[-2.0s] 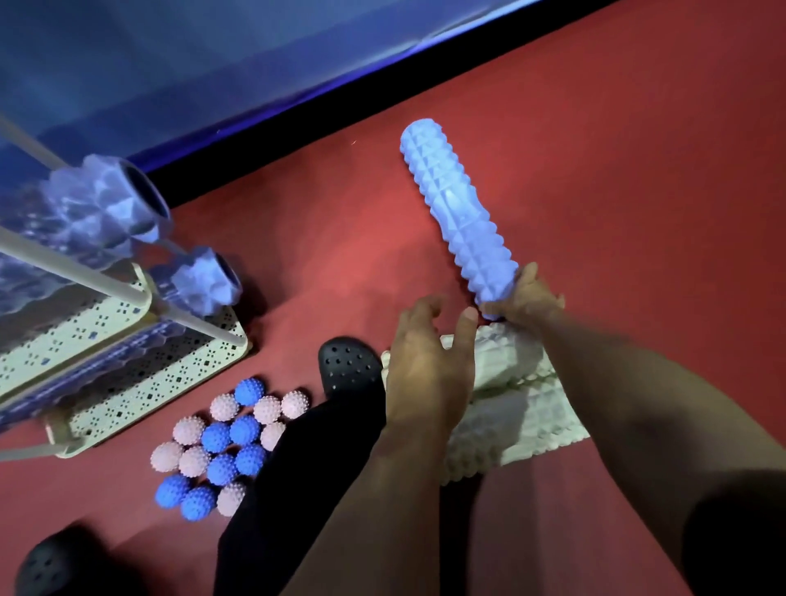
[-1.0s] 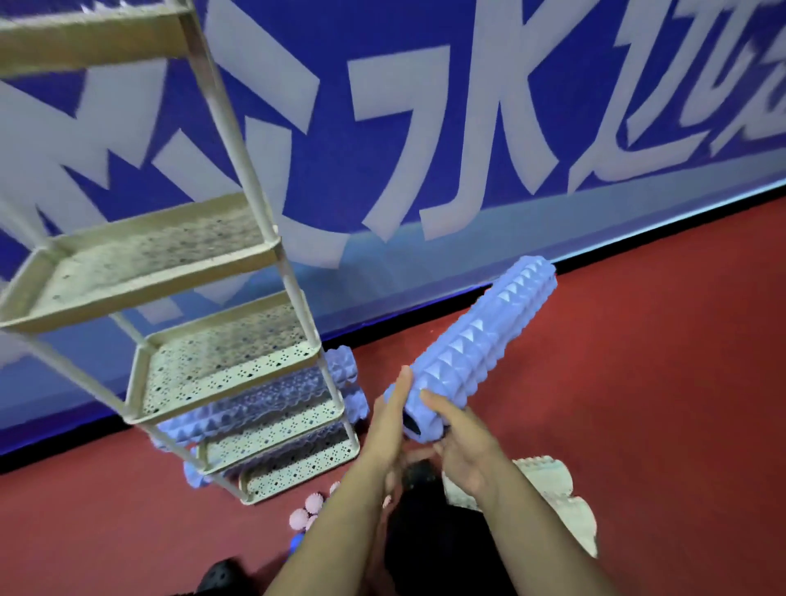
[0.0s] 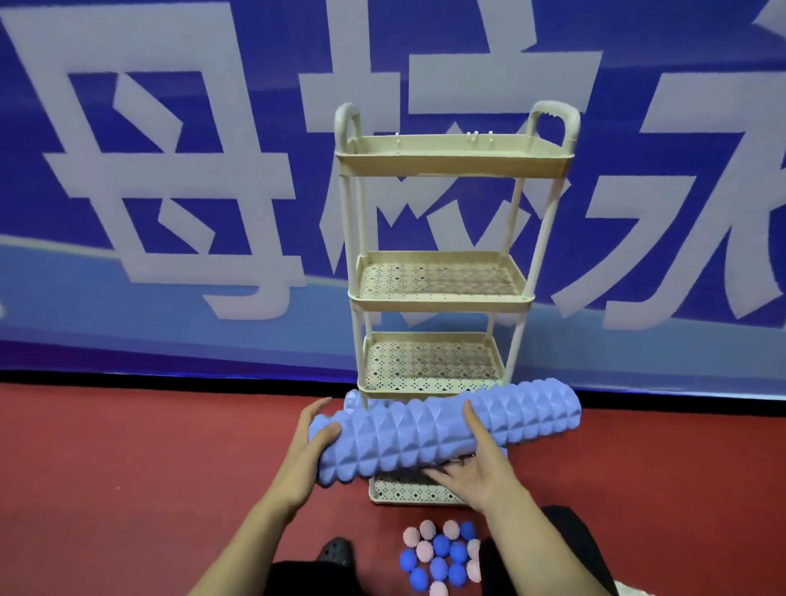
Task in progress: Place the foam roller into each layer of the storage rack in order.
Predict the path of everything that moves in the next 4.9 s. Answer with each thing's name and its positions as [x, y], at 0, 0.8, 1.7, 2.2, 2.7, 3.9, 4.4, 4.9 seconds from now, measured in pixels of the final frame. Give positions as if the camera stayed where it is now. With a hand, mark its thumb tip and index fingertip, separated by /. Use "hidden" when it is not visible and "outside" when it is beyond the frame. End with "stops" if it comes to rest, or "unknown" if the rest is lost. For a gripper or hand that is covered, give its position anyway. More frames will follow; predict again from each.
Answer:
long blue foam roller: [445, 429] [512, 469] [462, 441] [439, 438] [422, 434] [388, 413] [396, 407] [427, 410]
left hand: [336, 428]/[337, 401] [369, 396]/[357, 385] [356, 423]/[359, 401] [349, 379]/[350, 387] [349, 379]/[337, 389] [311, 376]/[303, 386] [318, 379]/[313, 393] [340, 386]/[344, 404]
right hand: [454, 407]/[434, 426] [493, 432]/[492, 445] [445, 408]/[439, 418] [420, 415]/[414, 422] [471, 439]/[501, 446] [461, 417]/[481, 411] [469, 416]/[477, 403] [490, 417]/[508, 390]

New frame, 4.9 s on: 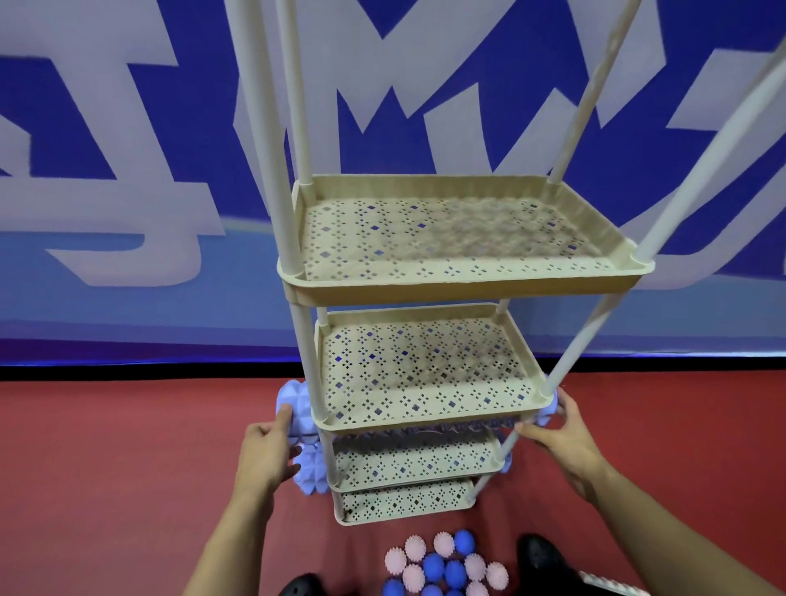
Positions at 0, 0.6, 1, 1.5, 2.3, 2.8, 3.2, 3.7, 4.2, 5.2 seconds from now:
white foam roller: hidden hidden hidden hidden outside outside outside outside outside [527, 583]
left hand: [288, 403]/[296, 431] [289, 411]/[298, 429] [296, 424]/[304, 425] [368, 501]/[355, 475] outside outside outside/[737, 577] outside/[735, 568] [742, 535]/[726, 530] [346, 523]/[343, 501]
right hand: [519, 433]/[541, 389] [520, 442]/[537, 418] [517, 439]/[555, 405] [601, 494]/[608, 456] outside outside outside outside outside outside/[521, 446]

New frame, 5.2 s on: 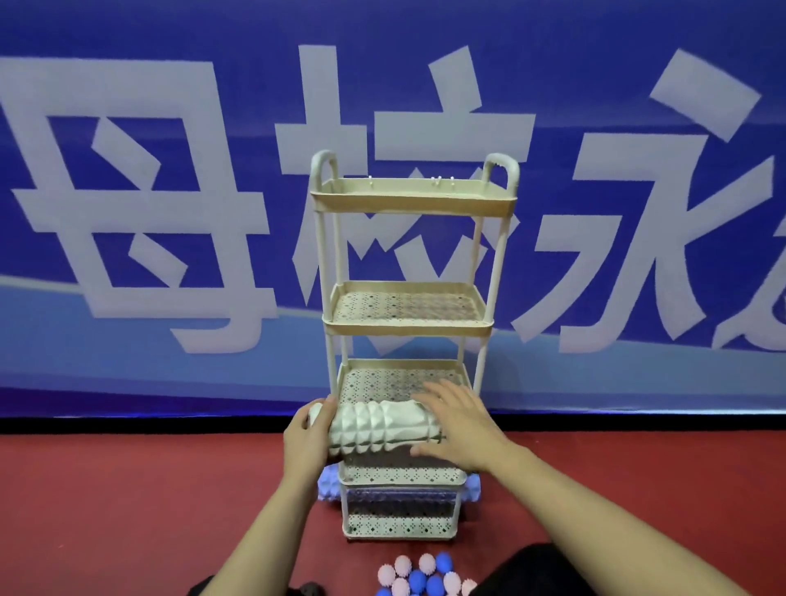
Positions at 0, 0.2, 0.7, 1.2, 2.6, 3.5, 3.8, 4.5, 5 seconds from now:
white foam roller: [399, 423] [403, 416] [407, 400] [403, 387] [402, 378] stops
white foam roller: outside outside outside outside outside outside outside [607, 495] [477, 405]
left hand: [337, 398]/[337, 405] [339, 390]/[343, 394] [334, 378]/[325, 387] [337, 367]/[327, 359] [561, 490]/[544, 466] [633, 560]/[622, 531] [616, 559]/[605, 533] [570, 474]/[560, 474] [473, 452]/[445, 387]
right hand: [408, 448]/[411, 390] [410, 441]/[409, 388] [408, 418]/[417, 383] [407, 400]/[418, 379] [591, 519]/[588, 491] outside outside [599, 493]/[610, 490] [485, 402]/[480, 403]

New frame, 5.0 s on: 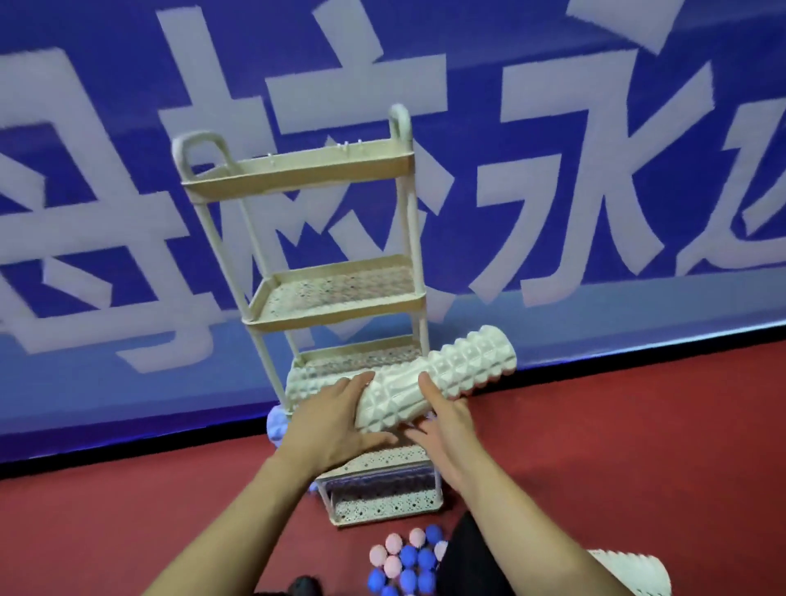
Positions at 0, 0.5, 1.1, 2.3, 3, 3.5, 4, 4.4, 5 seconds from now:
white foam roller: [411, 383] [338, 398] [367, 386] [364, 380] stops
left hand: [401, 437]/[374, 371] [310, 436]/[301, 381] [275, 346]/[248, 335] [260, 333]/[263, 339] [273, 343]/[269, 335] [458, 428]/[448, 402] [627, 546]/[611, 515] [622, 547]/[607, 520] [605, 538]/[590, 507]
right hand: [413, 381]/[416, 381] [339, 434]/[339, 368] [358, 407]/[365, 365] [357, 389]/[370, 376] [371, 385]/[369, 361] [509, 457]/[508, 428] outside/[620, 591] outside outside

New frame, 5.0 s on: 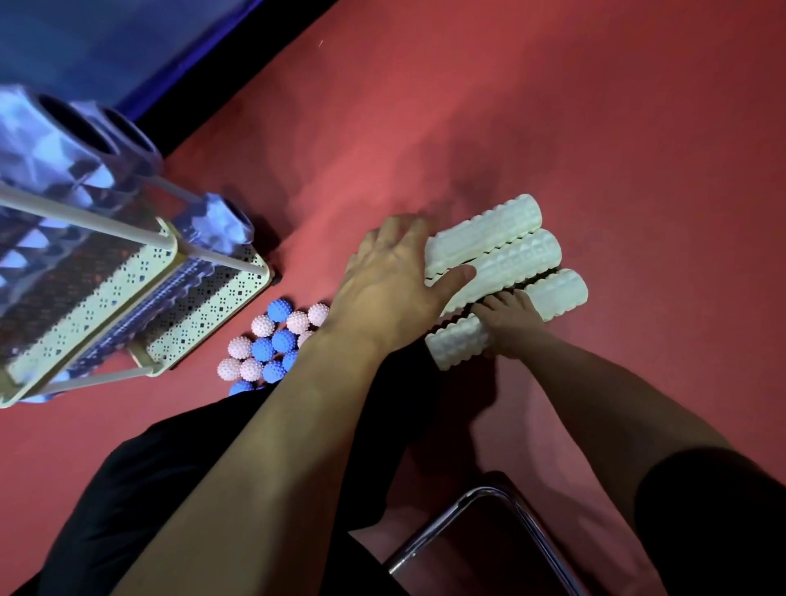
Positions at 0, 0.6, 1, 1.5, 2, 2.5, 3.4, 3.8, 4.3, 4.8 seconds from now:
white foam roller: [506, 320] [471, 269] [197, 166] hidden hidden outside outside outside stops
left hand: [468, 266]/[440, 215] [401, 215]/[377, 193] unknown
right hand: [488, 359]/[477, 313] [450, 304]/[472, 261] outside/[68, 24] unknown

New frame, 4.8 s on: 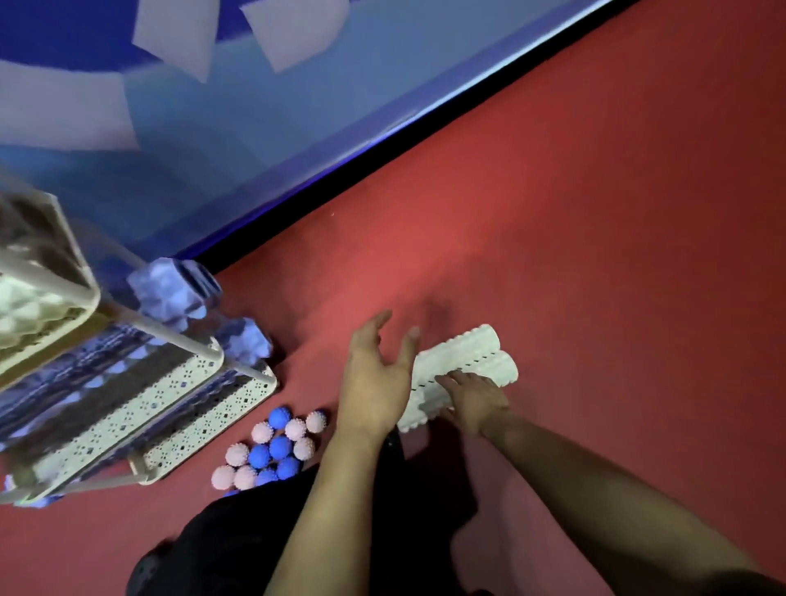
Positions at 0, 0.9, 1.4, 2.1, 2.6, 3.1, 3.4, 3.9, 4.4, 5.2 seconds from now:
white foam roller: [457, 388] [467, 412] [424, 360] hidden hidden hidden hidden hidden hidden hidden
left hand: [415, 328]/[391, 308] [410, 326]/[390, 308] [383, 316]/[368, 305] unknown
right hand: [435, 408]/[437, 373] [445, 432]/[444, 404] [403, 383]/[430, 353] unknown

